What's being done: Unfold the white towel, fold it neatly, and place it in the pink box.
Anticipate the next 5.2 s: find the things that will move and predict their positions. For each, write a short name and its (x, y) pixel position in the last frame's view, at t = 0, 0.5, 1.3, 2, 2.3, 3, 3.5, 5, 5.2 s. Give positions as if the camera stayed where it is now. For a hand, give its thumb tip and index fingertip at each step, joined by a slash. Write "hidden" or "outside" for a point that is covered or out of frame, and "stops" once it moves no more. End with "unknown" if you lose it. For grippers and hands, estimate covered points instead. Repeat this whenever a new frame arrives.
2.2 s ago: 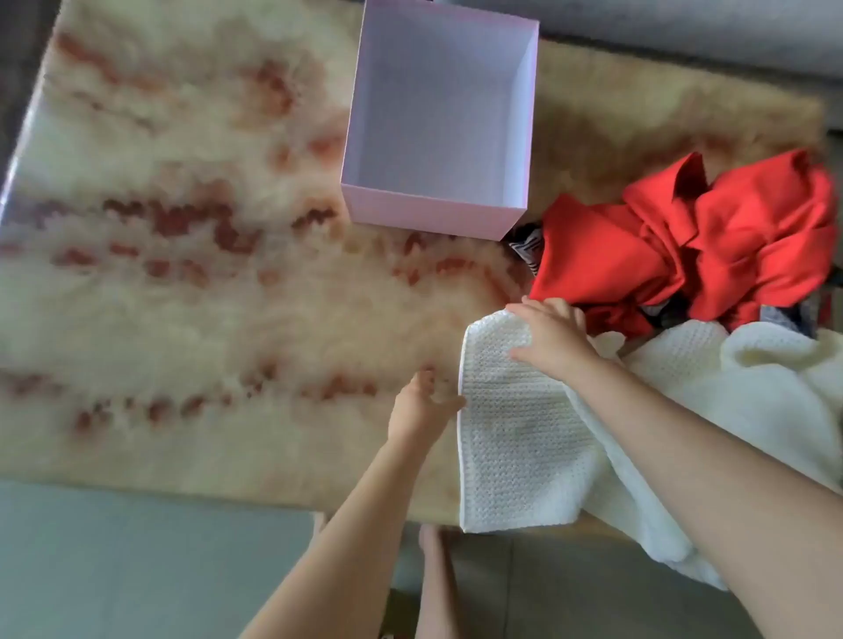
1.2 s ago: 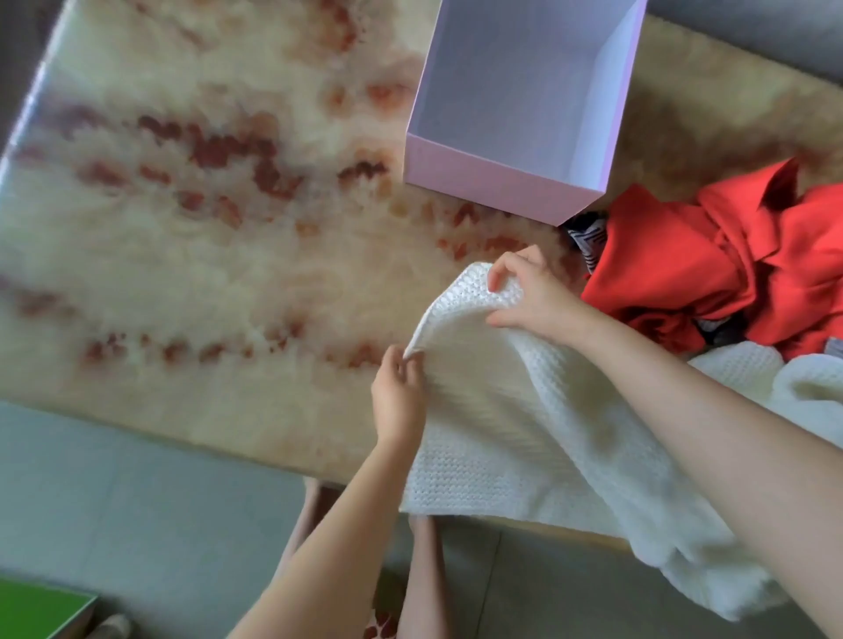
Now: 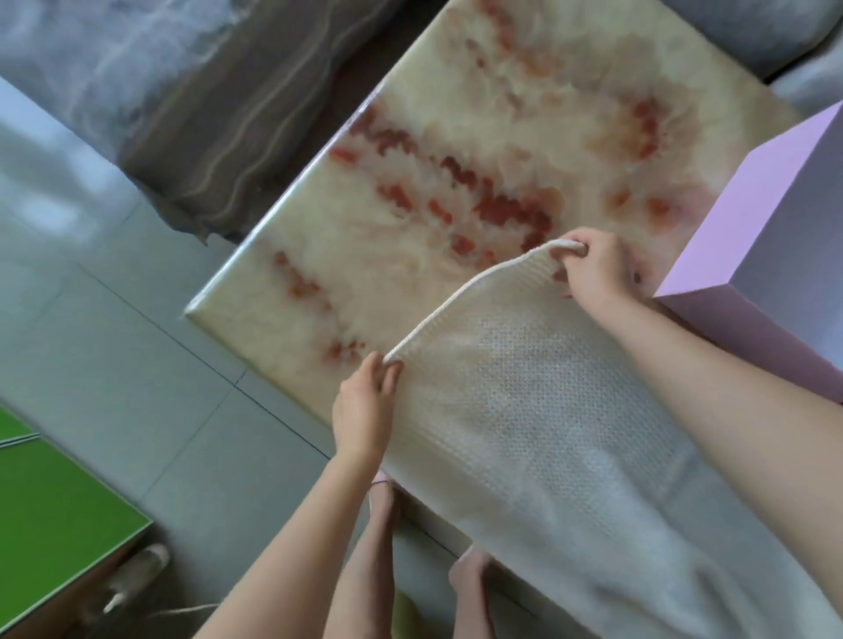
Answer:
white knitted towel: (606, 487) (484, 372) (439, 332) (443, 342) (464, 343) (480, 351) (490, 366) (560, 402) (576, 422)
left hand: (397, 359)/(390, 370) (253, 243)/(253, 261) (283, 252)/(246, 217) (326, 268)/(280, 230) (371, 252)/(348, 204) (407, 236)/(373, 191) (447, 292)/(425, 235) (535, 565)/(563, 485) (581, 592)/(605, 508)
right hand: (556, 252)/(544, 254) (407, 103)/(406, 109) (359, 127)/(368, 74) (334, 170)/(336, 116) (506, 228)/(529, 207) (526, 224)/(535, 216) (527, 247)/(547, 209) (635, 431)/(669, 387) (706, 434)/(734, 404)

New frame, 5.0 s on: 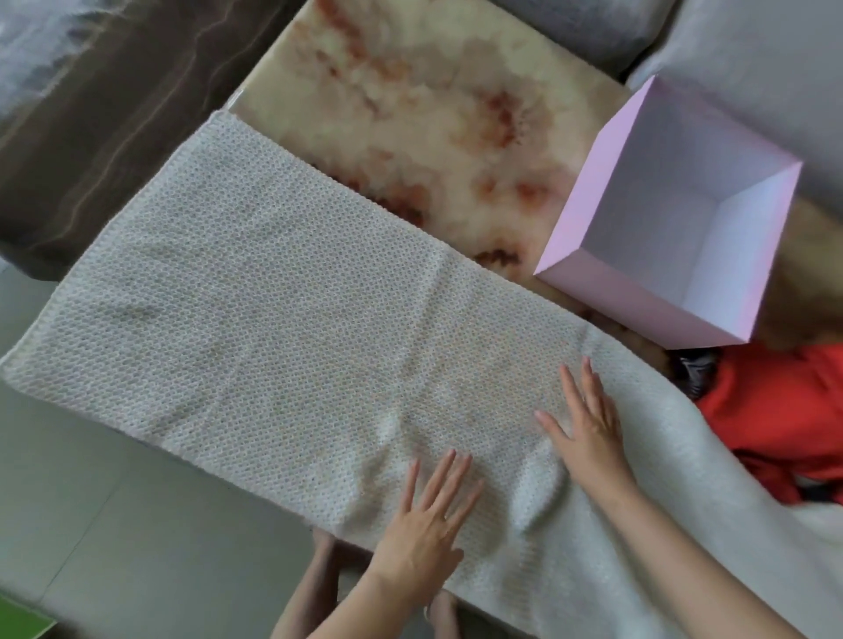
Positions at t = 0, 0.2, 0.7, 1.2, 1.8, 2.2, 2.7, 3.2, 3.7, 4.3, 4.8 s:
white knitted towel: (461, 395) (495, 417) (537, 450) (576, 474) (644, 511) (683, 517) (758, 547) outside (784, 552) outside (830, 581)
left hand: (456, 576)/(474, 482) (509, 595)/(522, 498) (531, 539)/(539, 463) (611, 433)/(628, 379) (672, 416)/(701, 378) (709, 375)/(705, 359) (789, 488)/(821, 468) outside outside outside outside
right hand: (534, 412)/(561, 362) (606, 404)/(626, 369) (610, 412)/(636, 365) (703, 437)/(716, 425) (734, 523)/(746, 511) outside outside outside outside outside outside

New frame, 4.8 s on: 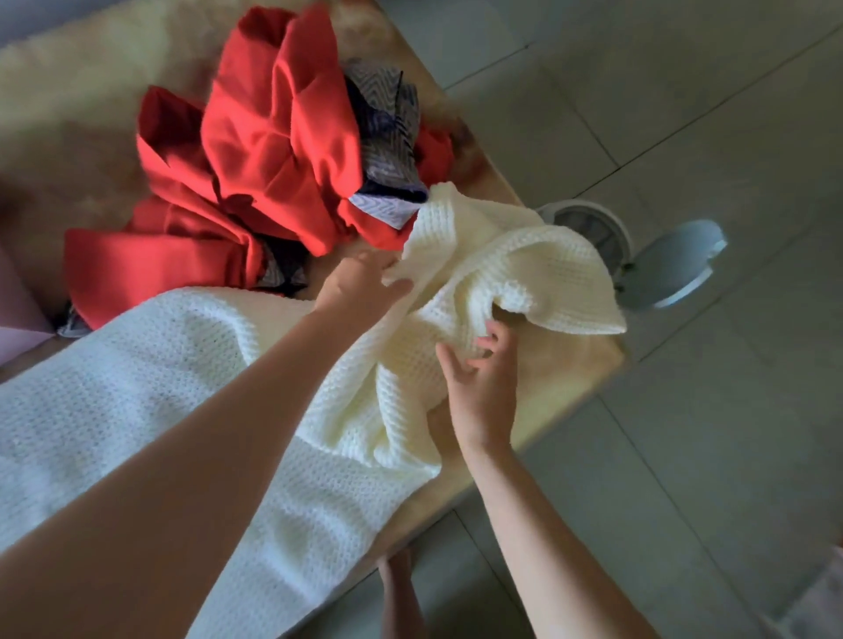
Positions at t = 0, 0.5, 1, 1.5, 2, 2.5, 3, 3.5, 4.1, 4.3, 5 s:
white knitted towel: (224, 408) (202, 413) (348, 400) (344, 394) (277, 407) (277, 407) (277, 407) (277, 407) (243, 411) (226, 417) (239, 422)
left hand: (407, 280)/(392, 259) (407, 264)/(395, 261) (470, 183)/(449, 157) (405, 147)/(403, 129) (401, 240)/(425, 189) (422, 349)/(393, 274) (342, 339)/(314, 263) (319, 351)/(305, 303) (456, 249)/(443, 251) (472, 306)/(445, 290) (436, 406)/(447, 384)
right hand: (438, 339)/(481, 318) (442, 350)/(446, 350) (596, 374)/(583, 369) (541, 391)/(556, 399) (522, 417)/(579, 391) (419, 452)/(483, 359) (371, 548)/(378, 451) (402, 495)/(390, 442) (474, 329)/(478, 332) (414, 428)/(409, 419) (474, 277)/(503, 265)

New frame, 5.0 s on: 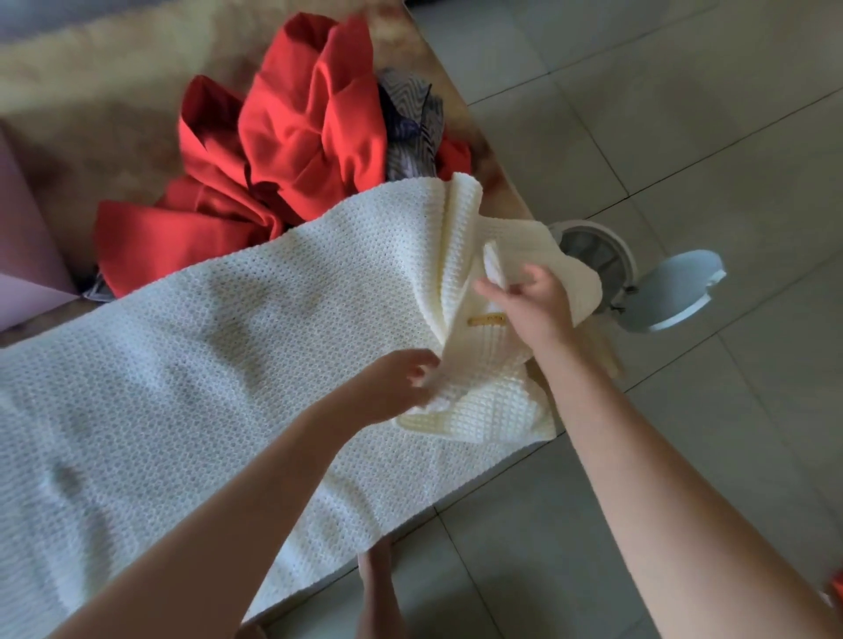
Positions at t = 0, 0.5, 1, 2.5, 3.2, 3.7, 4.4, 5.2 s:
white knitted towel: (250, 389) (238, 392) (217, 407) outside outside outside outside outside
left hand: (434, 399)/(446, 378) (446, 315)/(436, 299) (384, 412)/(382, 414) outside outside outside outside outside
right hand: (481, 280)/(509, 272) (438, 384)/(440, 385) (478, 305)/(422, 278) outside outside outside outside outside

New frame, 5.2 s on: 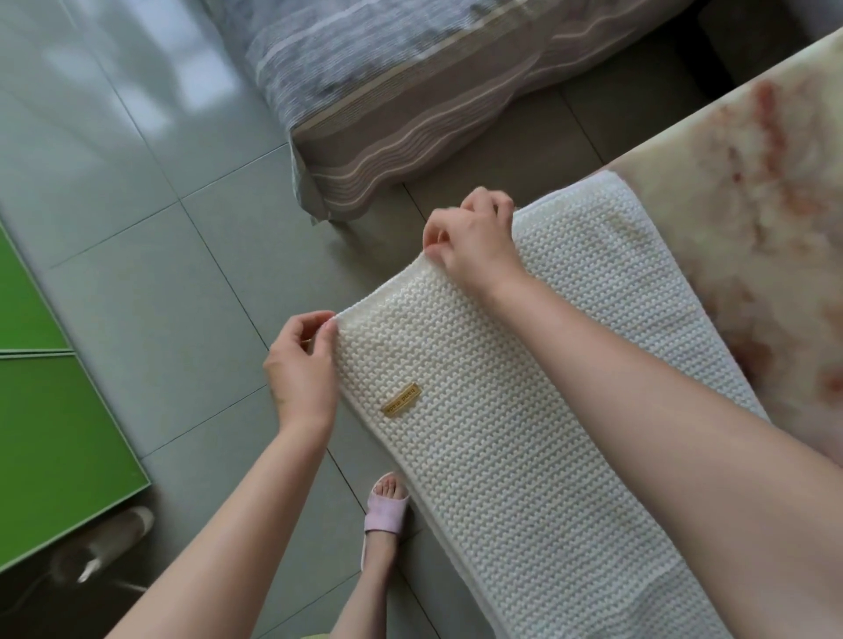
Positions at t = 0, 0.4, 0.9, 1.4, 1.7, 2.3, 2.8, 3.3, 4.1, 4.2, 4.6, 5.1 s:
white knitted towel: (580, 455) (573, 451) (577, 442) (590, 444) (590, 436) (592, 458) (632, 506) (654, 536) (603, 511) (613, 518) (645, 520) (628, 531)
left hand: (329, 319)/(334, 315) (403, 292)/(397, 267) (397, 248)/(399, 254) (513, 232)/(502, 226) (490, 222)/(489, 217) (531, 378)/(531, 320) (620, 446)/(648, 391) (666, 459)/(674, 397) outside outside outside outside
right hand: (430, 234)/(426, 237) (483, 235)/(472, 224) (529, 183)/(529, 182) (634, 209)/(648, 211) (632, 175)/(637, 178) (579, 303)/(601, 251) (768, 464)/(782, 454) (779, 465)/(804, 451) outside outside outside outside

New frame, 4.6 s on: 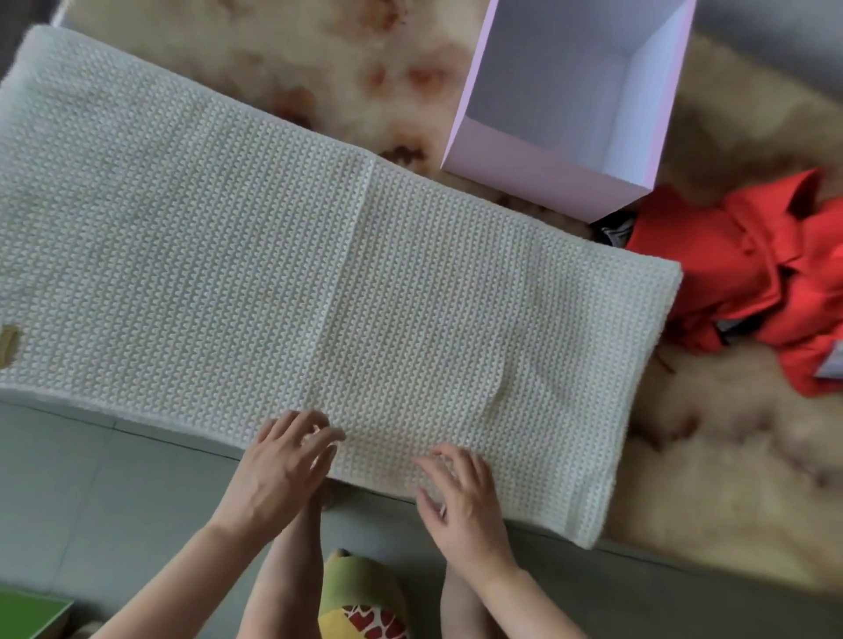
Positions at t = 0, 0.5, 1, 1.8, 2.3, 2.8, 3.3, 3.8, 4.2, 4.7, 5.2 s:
white knitted towel: (310, 283) (331, 303) (345, 311) (431, 326) (484, 349) (614, 383) (652, 398) (555, 368) (527, 365) (482, 345) (398, 336)
left hand: (334, 451)/(341, 434) (431, 474)/(449, 421) (480, 457)/(507, 410) (652, 340)/(661, 345) (625, 300)/(650, 294) outside (820, 329)/(835, 324) (629, 285)/(660, 268) (621, 406)/(584, 390) (584, 426)/(583, 421) (370, 368)/(362, 363)
right hand: (415, 486)/(417, 459) (510, 509)/(513, 501) (576, 517)/(601, 511) (606, 449)/(613, 447) (598, 482)/(607, 489) (742, 541)/(761, 549) (727, 526)/(747, 536) (586, 485)/(586, 473) (701, 372)/(679, 322) (649, 286)/(627, 289) (427, 212)/(415, 203)

